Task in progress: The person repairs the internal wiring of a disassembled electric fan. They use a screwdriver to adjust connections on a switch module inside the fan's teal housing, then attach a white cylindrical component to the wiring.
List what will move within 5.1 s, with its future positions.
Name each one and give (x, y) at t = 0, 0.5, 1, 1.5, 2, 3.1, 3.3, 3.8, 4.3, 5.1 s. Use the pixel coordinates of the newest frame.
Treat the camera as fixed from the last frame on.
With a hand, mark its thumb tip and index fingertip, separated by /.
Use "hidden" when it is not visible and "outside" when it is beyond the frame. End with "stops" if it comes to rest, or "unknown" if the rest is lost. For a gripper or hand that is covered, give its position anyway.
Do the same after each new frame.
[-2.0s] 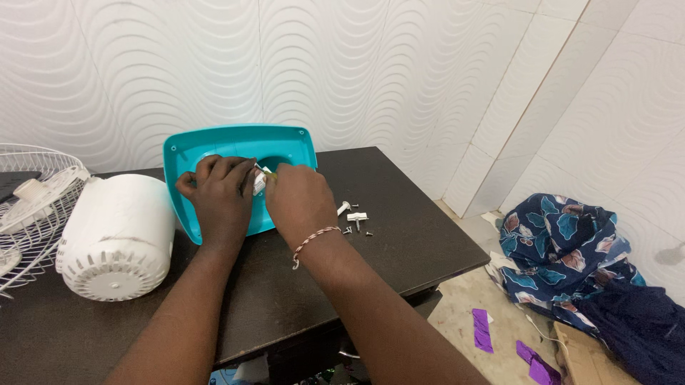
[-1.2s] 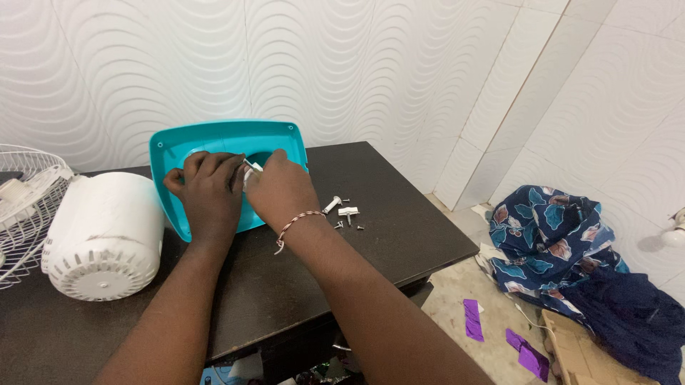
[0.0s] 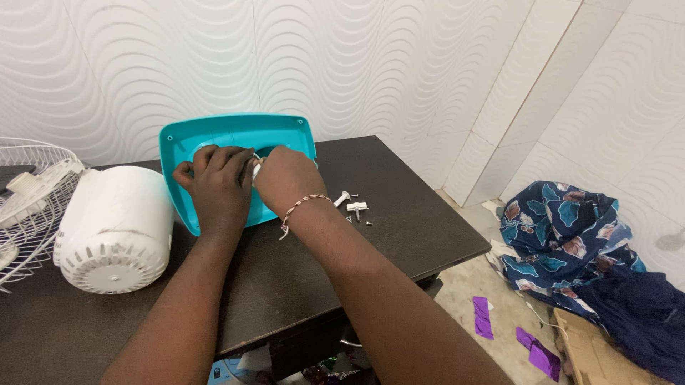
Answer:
right hand: (256, 166)/(275, 176) (254, 161)/(272, 171) (262, 168)/(270, 162) (258, 162)/(275, 175) (252, 169)/(263, 162) (252, 167)/(259, 162) (250, 164)/(257, 162) (254, 159)/(270, 162) (252, 168)/(260, 161) (259, 164)/(270, 161)

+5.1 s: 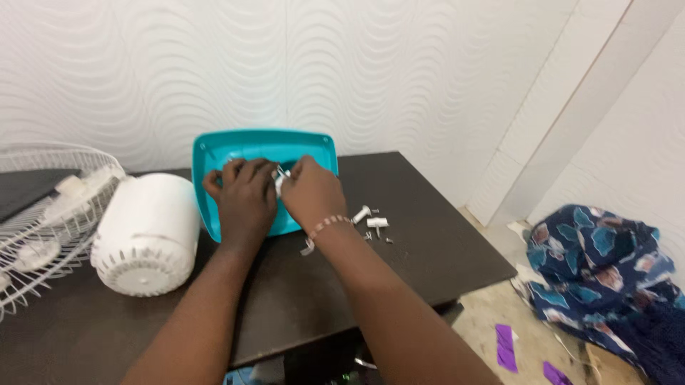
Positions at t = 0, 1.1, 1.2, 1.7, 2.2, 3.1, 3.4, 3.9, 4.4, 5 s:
teal fan base with neck: (264, 180) (272, 180) (272, 183) (281, 183) (302, 182) (323, 174) (323, 173) (322, 160) (331, 153) (337, 152)
yellow-handled screwdriver: (285, 175) (394, 201) (392, 204) (389, 202) (388, 203) (392, 195) stops
left hand: (271, 180)/(274, 165) (222, 174)/(196, 144) (217, 177)/(186, 146) (222, 180)/(199, 157) (267, 186)/(249, 166) (293, 204)/(293, 179) (261, 191)/(250, 164) (268, 187)/(221, 154) (277, 194)/(216, 161) (275, 189)/(213, 161)
right hand: (286, 175)/(297, 173) (398, 209)/(396, 199) (397, 210)/(395, 201) (395, 205)/(395, 200) (395, 204)/(398, 199) (391, 195)/(398, 191) (383, 194)/(393, 185) (284, 206)/(329, 160) (316, 186)/(343, 146) (315, 191)/(345, 152)

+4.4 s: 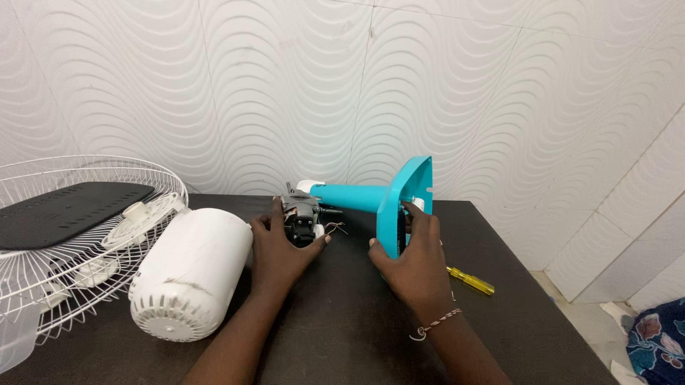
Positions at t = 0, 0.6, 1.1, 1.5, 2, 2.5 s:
teal fan base with neck: (394, 207) (401, 207) (414, 201) (432, 200) (444, 204) (445, 205)
left hand: (329, 242)/(273, 198) (327, 237)/(270, 199) (324, 233)/(267, 203) (321, 231)/(265, 196) (314, 213)/(250, 180) (300, 208)/(279, 197)
right hand: (371, 246)/(409, 203) (370, 250)/(411, 211) (393, 247)/(432, 216) (428, 245)/(461, 208) (483, 240)/(486, 227) (484, 248)/(486, 229)

